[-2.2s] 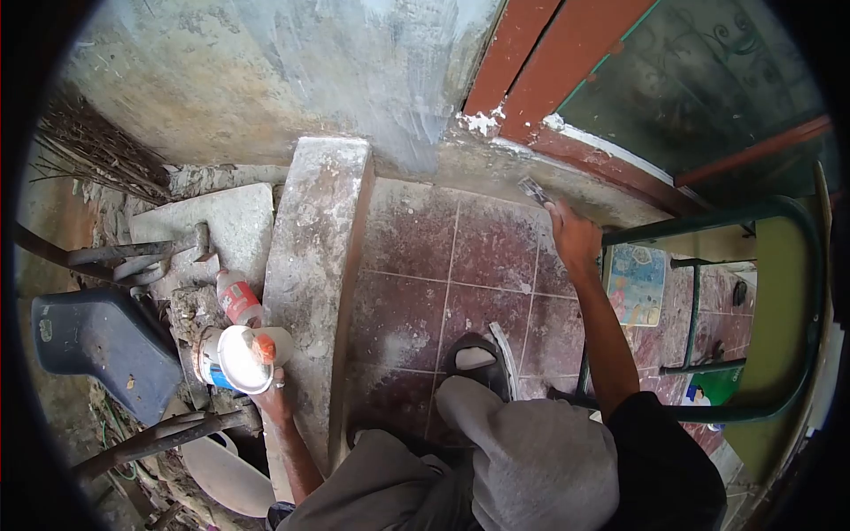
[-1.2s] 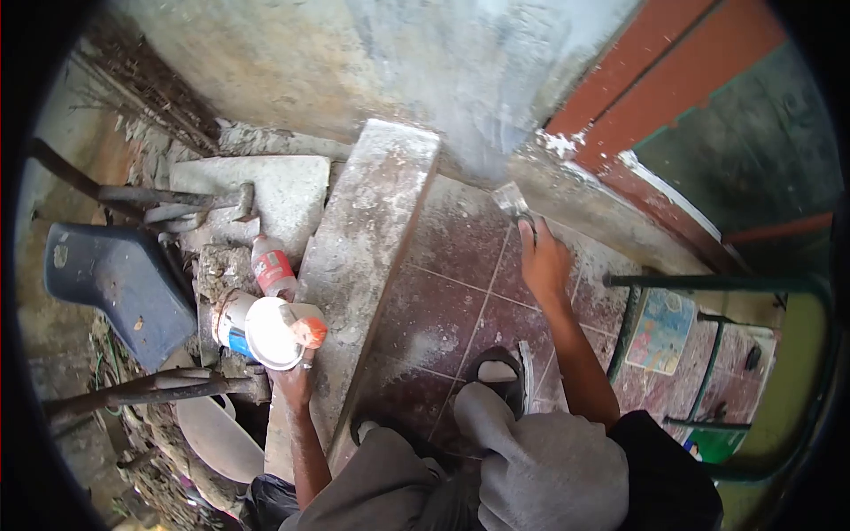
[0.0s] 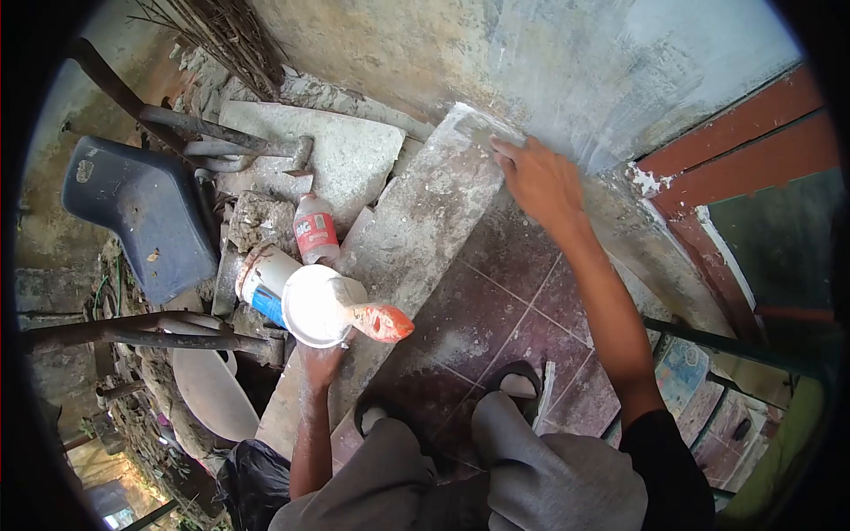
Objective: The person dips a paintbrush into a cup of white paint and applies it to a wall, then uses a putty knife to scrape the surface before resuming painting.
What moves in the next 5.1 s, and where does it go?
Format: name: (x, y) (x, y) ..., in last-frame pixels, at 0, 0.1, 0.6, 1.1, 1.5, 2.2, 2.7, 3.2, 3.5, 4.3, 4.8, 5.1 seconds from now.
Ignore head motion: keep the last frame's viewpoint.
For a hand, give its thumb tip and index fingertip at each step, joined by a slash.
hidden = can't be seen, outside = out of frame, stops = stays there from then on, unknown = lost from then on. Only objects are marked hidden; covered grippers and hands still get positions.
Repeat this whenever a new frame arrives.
white paint cup: (320, 305) (320, 304) (331, 306) (327, 301) (327, 301) (327, 300) (330, 297) (336, 293) (333, 298) (333, 311) (344, 317) (347, 313)
paintbrush with orange-tipped handle: (359, 316) (356, 312) (381, 315) (373, 304) (373, 303) (374, 302) (377, 294) (385, 289) (387, 290) (303, 356) (360, 299) (399, 276)
green-handled putty knife: (486, 137) (456, 127) (528, 142) (515, 162) (521, 152) (492, 131) (509, 175) (486, 290) (467, 346) (457, 369) stops
right hand: (503, 159)/(498, 141) (477, 148)/(472, 130) (550, 179)/(549, 149) (537, 194)/(525, 166) (534, 180)/(527, 154) (514, 158)/(507, 133) (524, 191)/(516, 164) (495, 314)/(504, 311) (488, 357)/(493, 340) (315, 379)/(310, 336) (372, 287)/(377, 278) (431, 247)/(422, 241)

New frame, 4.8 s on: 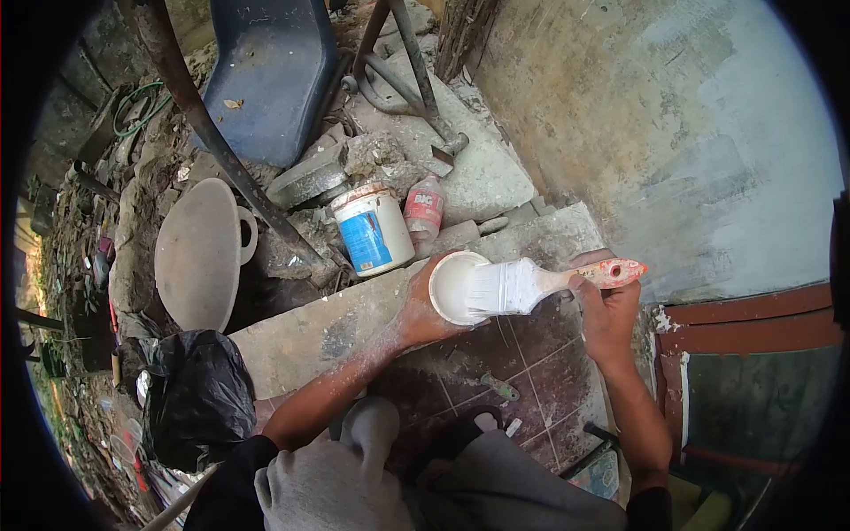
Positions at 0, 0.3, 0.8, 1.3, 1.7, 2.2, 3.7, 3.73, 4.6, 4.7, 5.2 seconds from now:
paintbrush with orange-tipped handle: (547, 281) (558, 284) (546, 301) (522, 296) (575, 280) (673, 141) (622, 115) (635, 106) (571, 201) (561, 192) (703, 108)
left hand: (484, 321)/(468, 260) (482, 319)/(469, 259) (479, 312)/(463, 255) (473, 319)/(467, 261) (475, 316)/(455, 257) (475, 318)/(455, 258) (470, 318)/(455, 259) stops
right hand: (569, 279)/(570, 276) (594, 279)/(589, 273) (572, 307)/(576, 294) (556, 298)/(553, 288) (618, 282)/(614, 275) (695, 130)/(692, 140) (619, 124)/(625, 121) (633, 112)/(639, 109) (556, 216)/(558, 209) (554, 205)/(557, 198) (699, 99)/(703, 106)

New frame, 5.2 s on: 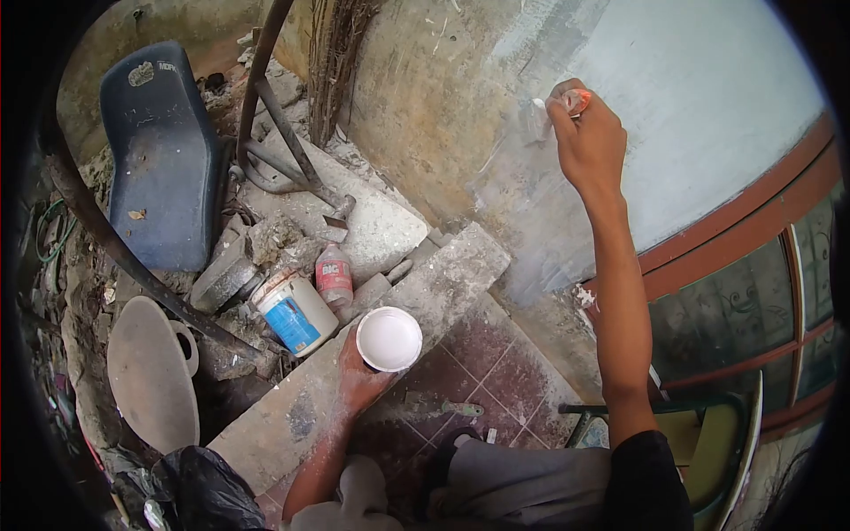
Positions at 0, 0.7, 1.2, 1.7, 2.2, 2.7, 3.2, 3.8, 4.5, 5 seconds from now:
paintbrush with orange-tipped handle: (555, 110) (568, 101) (516, 178) (546, 206) (487, 240) (528, 195) (549, 198) (533, 238) (516, 258) (510, 306)
right hand: (548, 104)/(555, 107) (564, 104)/(564, 100) (517, 175)/(525, 176) (523, 237)/(517, 229) (486, 255)/(483, 244) (531, 194)/(531, 191) (550, 200)/(551, 194) (532, 246)/(532, 233) (523, 265)/(521, 256) (514, 313)/(512, 303)

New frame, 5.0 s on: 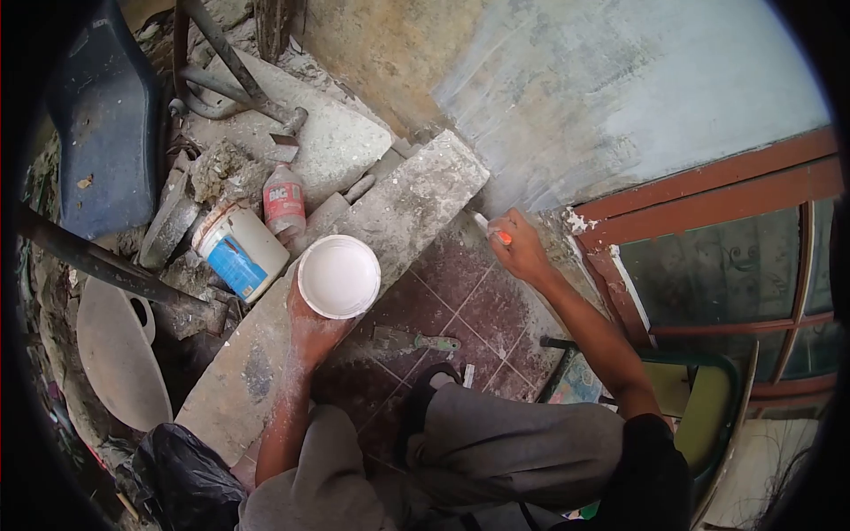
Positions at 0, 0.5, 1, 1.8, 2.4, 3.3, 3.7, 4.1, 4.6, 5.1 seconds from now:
paintbrush with orange-tipped handle: (490, 228) (477, 214) (484, 225) (469, 229) (478, 230) (480, 209) (471, 220) (506, 215) (491, 223) (498, 232)
left hand: (358, 301)/(328, 261) (355, 302)/(310, 258) (357, 302)/(323, 260) (357, 300)/(323, 259) (355, 298)/(323, 260) (356, 300)/(324, 259) (355, 298)/(321, 260) (358, 299)/(322, 258) (356, 299)/(325, 263) (362, 303)/(324, 256)
right hand: (494, 237)/(492, 225) (476, 221)/(472, 209) (487, 236)/(483, 222) (472, 243)/(466, 231) (479, 246)/(474, 234) (476, 212)/(476, 204) (469, 224)/(467, 214) (501, 234)/(498, 222) (493, 230)/(492, 219) (501, 238)/(500, 228)

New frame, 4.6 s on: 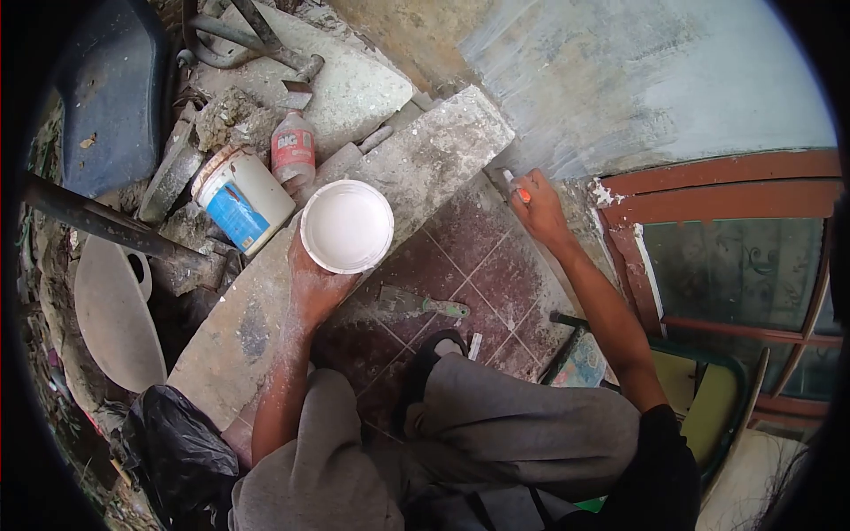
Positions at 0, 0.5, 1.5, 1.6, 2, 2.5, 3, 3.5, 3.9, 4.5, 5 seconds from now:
paintbrush with orange-tipped handle: (514, 186) (520, 195) (613, 164) (652, 164) (588, 180) (823, 166) (552, 193) (786, 118) (664, 43) (676, 36) (528, 128)
right hand: (515, 194)/(515, 181) (524, 202)/(523, 191) (620, 173)/(623, 164) (652, 176)/(656, 169) (597, 191)/(596, 185) (817, 177)/(822, 172) (527, 227)/(525, 221) (783, 130)/(788, 125) (668, 42)/(670, 38) (633, 71)/(624, 58) (523, 162)/(522, 133)

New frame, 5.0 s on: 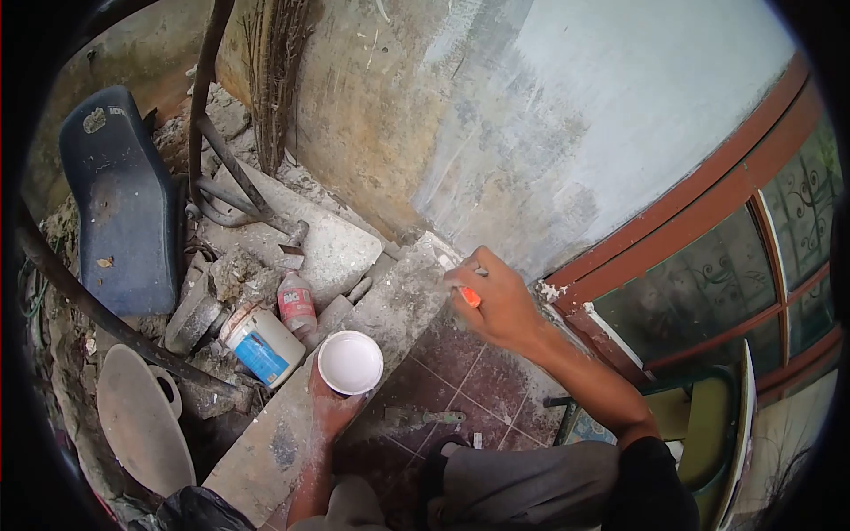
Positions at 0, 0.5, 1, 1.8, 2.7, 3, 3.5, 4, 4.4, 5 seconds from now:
paintbrush with orange-tipped handle: (454, 276) (402, 330) (385, 334) (416, 349) (452, 298) (426, 335) (454, 311) (556, 60) outside (468, 3)
left hand: (364, 384)/(335, 349) (372, 383)/(332, 342) (373, 382)/(332, 341) (382, 398)/(318, 344) (347, 408)/(306, 322) (342, 395)/(315, 332) (338, 387)/(320, 341) (337, 388)/(323, 349) stops
right hand: (457, 299)/(450, 281) (420, 313)/(424, 306) (395, 320)/(396, 313) (437, 351)/(440, 346) (484, 298)/(501, 296) (449, 336)/(461, 332) (508, 290)/(509, 281) (609, 71)/(626, 62) (447, 39)/(439, 34) outside

